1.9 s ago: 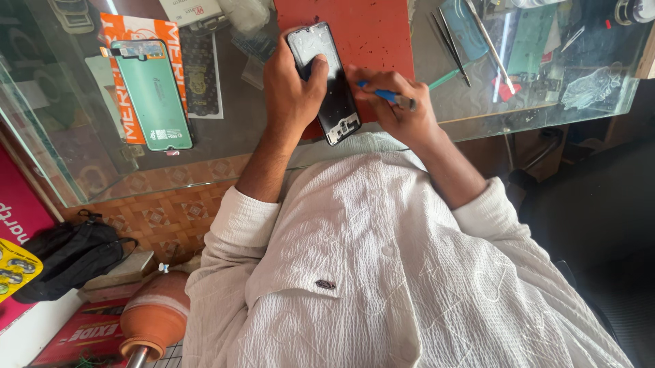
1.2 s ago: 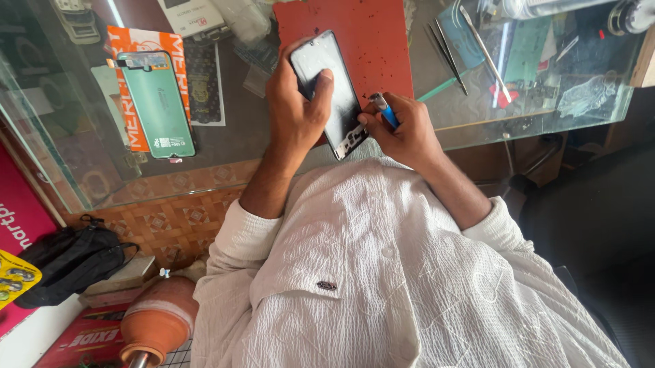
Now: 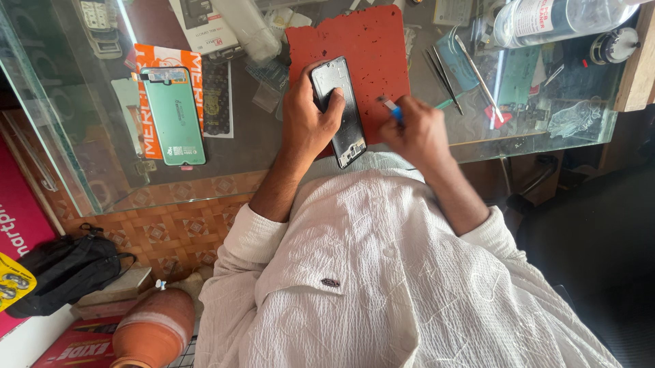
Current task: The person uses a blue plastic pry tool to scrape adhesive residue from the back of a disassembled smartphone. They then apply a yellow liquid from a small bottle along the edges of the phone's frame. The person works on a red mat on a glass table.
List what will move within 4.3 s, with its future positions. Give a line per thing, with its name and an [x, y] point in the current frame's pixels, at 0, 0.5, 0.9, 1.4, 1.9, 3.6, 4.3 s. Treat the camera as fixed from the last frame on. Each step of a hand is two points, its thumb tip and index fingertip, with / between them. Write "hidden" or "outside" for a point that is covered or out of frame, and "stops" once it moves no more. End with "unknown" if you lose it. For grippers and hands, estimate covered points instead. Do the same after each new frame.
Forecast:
black smartphone frame: [340, 111] [340, 94] [344, 93] [350, 92] [355, 83] [352, 98] [342, 90]
blue pry tool: [394, 110] [435, 63] [425, 51] [420, 56] stops
left hand: [337, 89]/[330, 67] [332, 82]/[316, 54] [340, 86]/[316, 54] [346, 81]/[323, 48] [349, 65]/[329, 38] [341, 79]/[323, 62] [362, 117]/[362, 103]
right hand: [396, 118]/[403, 120] [430, 84]/[442, 53] [427, 88]/[428, 57] [459, 88]/[461, 82] [512, 45]/[594, 34] unknown

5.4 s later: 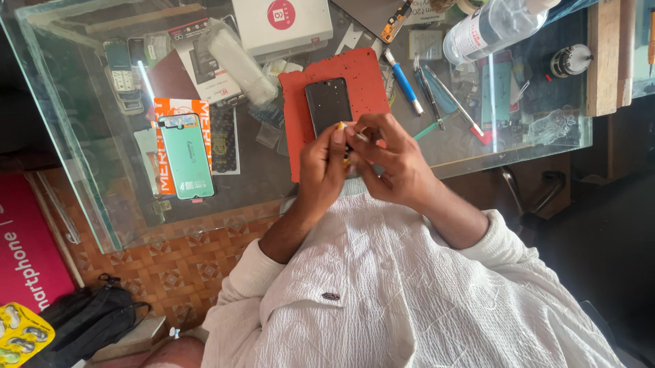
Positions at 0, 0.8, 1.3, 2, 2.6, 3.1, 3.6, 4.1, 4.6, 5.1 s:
black smartphone frame: [331, 114] [331, 114] [331, 114] [333, 125] [326, 127] stops
yellow glue tube: [348, 143] [368, 146] [394, 112] [379, 103] [346, 88] stops
small white tube cap: hidden [334, 152] [259, 113] [261, 129] stops
left hand: [344, 135]/[362, 132] [346, 161]/[341, 147] [272, 114]/[265, 118] [341, 106]/[305, 85] [317, 103]/[311, 86] stops
right hand: [361, 153]/[351, 135] [375, 150]/[368, 136] [395, 119]/[386, 102] [385, 103]/[376, 98] [350, 95]/[349, 78] [348, 97]/[346, 80] stops

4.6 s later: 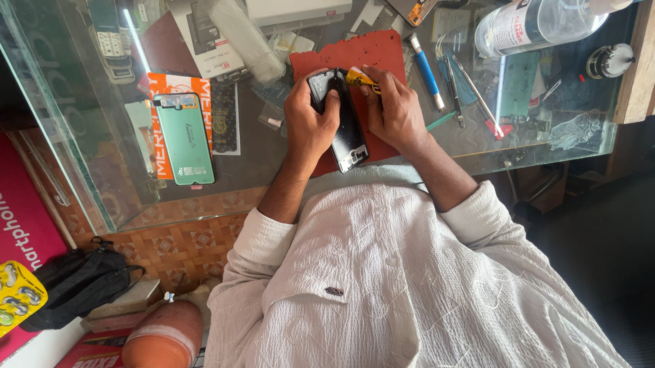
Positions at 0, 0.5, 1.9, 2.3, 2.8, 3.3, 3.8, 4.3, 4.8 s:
yellow glue tube: [362, 80] [363, 79] [367, 76] [366, 77] [366, 79] [365, 81] [366, 85] [366, 90] [367, 94]
left hand: [333, 91]/[328, 72] [332, 92]/[327, 72] [329, 83]/[328, 53] stops
right hand: [364, 88]/[366, 70] [367, 87]/[368, 73] [372, 87]/[373, 66] [372, 89]/[372, 69] [372, 91]/[372, 72] [372, 93]/[372, 74] [372, 94]/[371, 77] [373, 100]/[374, 82] [374, 104]/[374, 86]

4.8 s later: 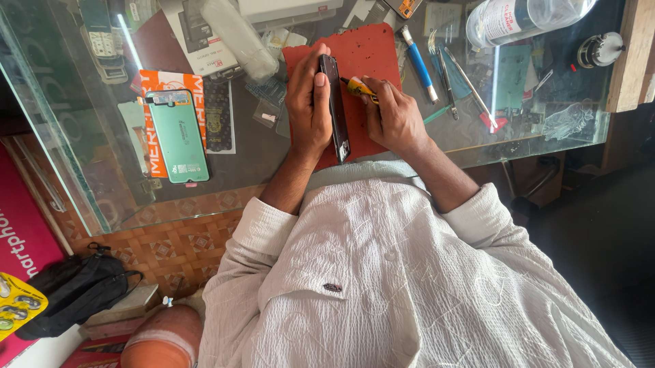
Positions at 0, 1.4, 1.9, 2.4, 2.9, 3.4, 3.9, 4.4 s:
yellow glue tube: [361, 89] [363, 100] [364, 105] [366, 109] [366, 114] [367, 121] [368, 127] [370, 132]
right hand: [368, 99]/[368, 81] [373, 110]/[368, 92] [372, 114]/[370, 97] [374, 119]/[370, 102] [374, 123]/[371, 105] [376, 129]/[373, 111] [377, 133]/[374, 116] [376, 137]/[374, 120]

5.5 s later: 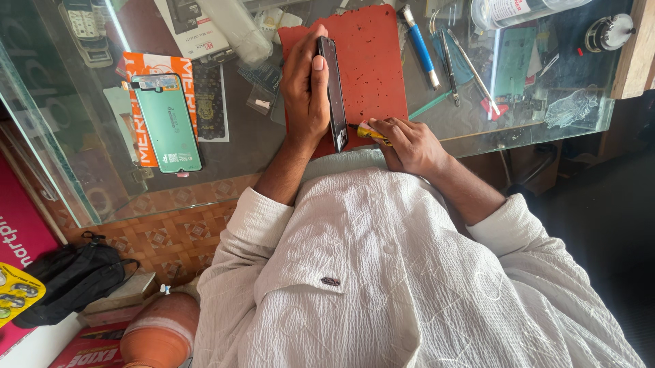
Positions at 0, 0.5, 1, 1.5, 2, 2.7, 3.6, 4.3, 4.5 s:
black smartphone frame: [334, 95] [333, 95] [334, 94] [334, 94] [327, 98] [317, 78] [333, 84] stops
yellow glue tube: [372, 133] [372, 136] [374, 140] [374, 142] [394, 125] [382, 87] [378, 85] [377, 88] [377, 91]
left hand: [318, 62]/[321, 32] [318, 61]/[322, 32] [318, 61]/[322, 31] [319, 60]/[322, 30] [312, 66]/[309, 74] [316, 102]/[306, 92] [338, 112]/[323, 89] stops
right hand: [379, 141]/[374, 121] [380, 143]/[375, 126] [381, 147]/[374, 128] [381, 149]/[374, 130] [396, 128]/[392, 115] [385, 92]/[390, 78] [381, 91]/[384, 80] [380, 95]/[383, 82] [380, 97]/[383, 83]

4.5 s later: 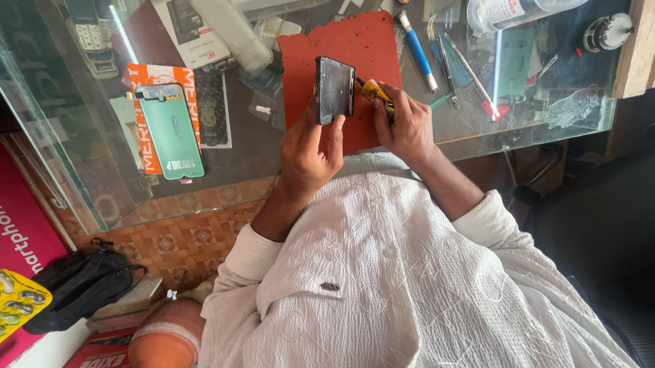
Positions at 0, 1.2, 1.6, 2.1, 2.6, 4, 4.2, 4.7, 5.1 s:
black smartphone frame: [336, 90] [335, 89] [335, 89] [336, 88] [335, 87] [333, 86] [318, 86] [318, 108] [344, 121]
yellow glue tube: [376, 93] [376, 102] [376, 107] [377, 111] [377, 115] [382, 127] [397, 112] [435, 90] [391, 149]
left hand: [341, 118]/[323, 92] [340, 117]/[322, 91] [339, 117]/[321, 91] [339, 117]/[322, 93] [340, 116]/[322, 90] [336, 116]/[323, 94] [311, 118]/[302, 91] [242, 96]/[293, 76] [288, 93]/[335, 103]
right hand: [379, 99]/[382, 85] [378, 109]/[380, 96] [378, 113]/[380, 100] [379, 117]/[380, 104] [379, 121]/[381, 110] [383, 128]/[384, 117] [399, 114]/[397, 106] [441, 95]/[432, 86] [400, 146]/[387, 147]

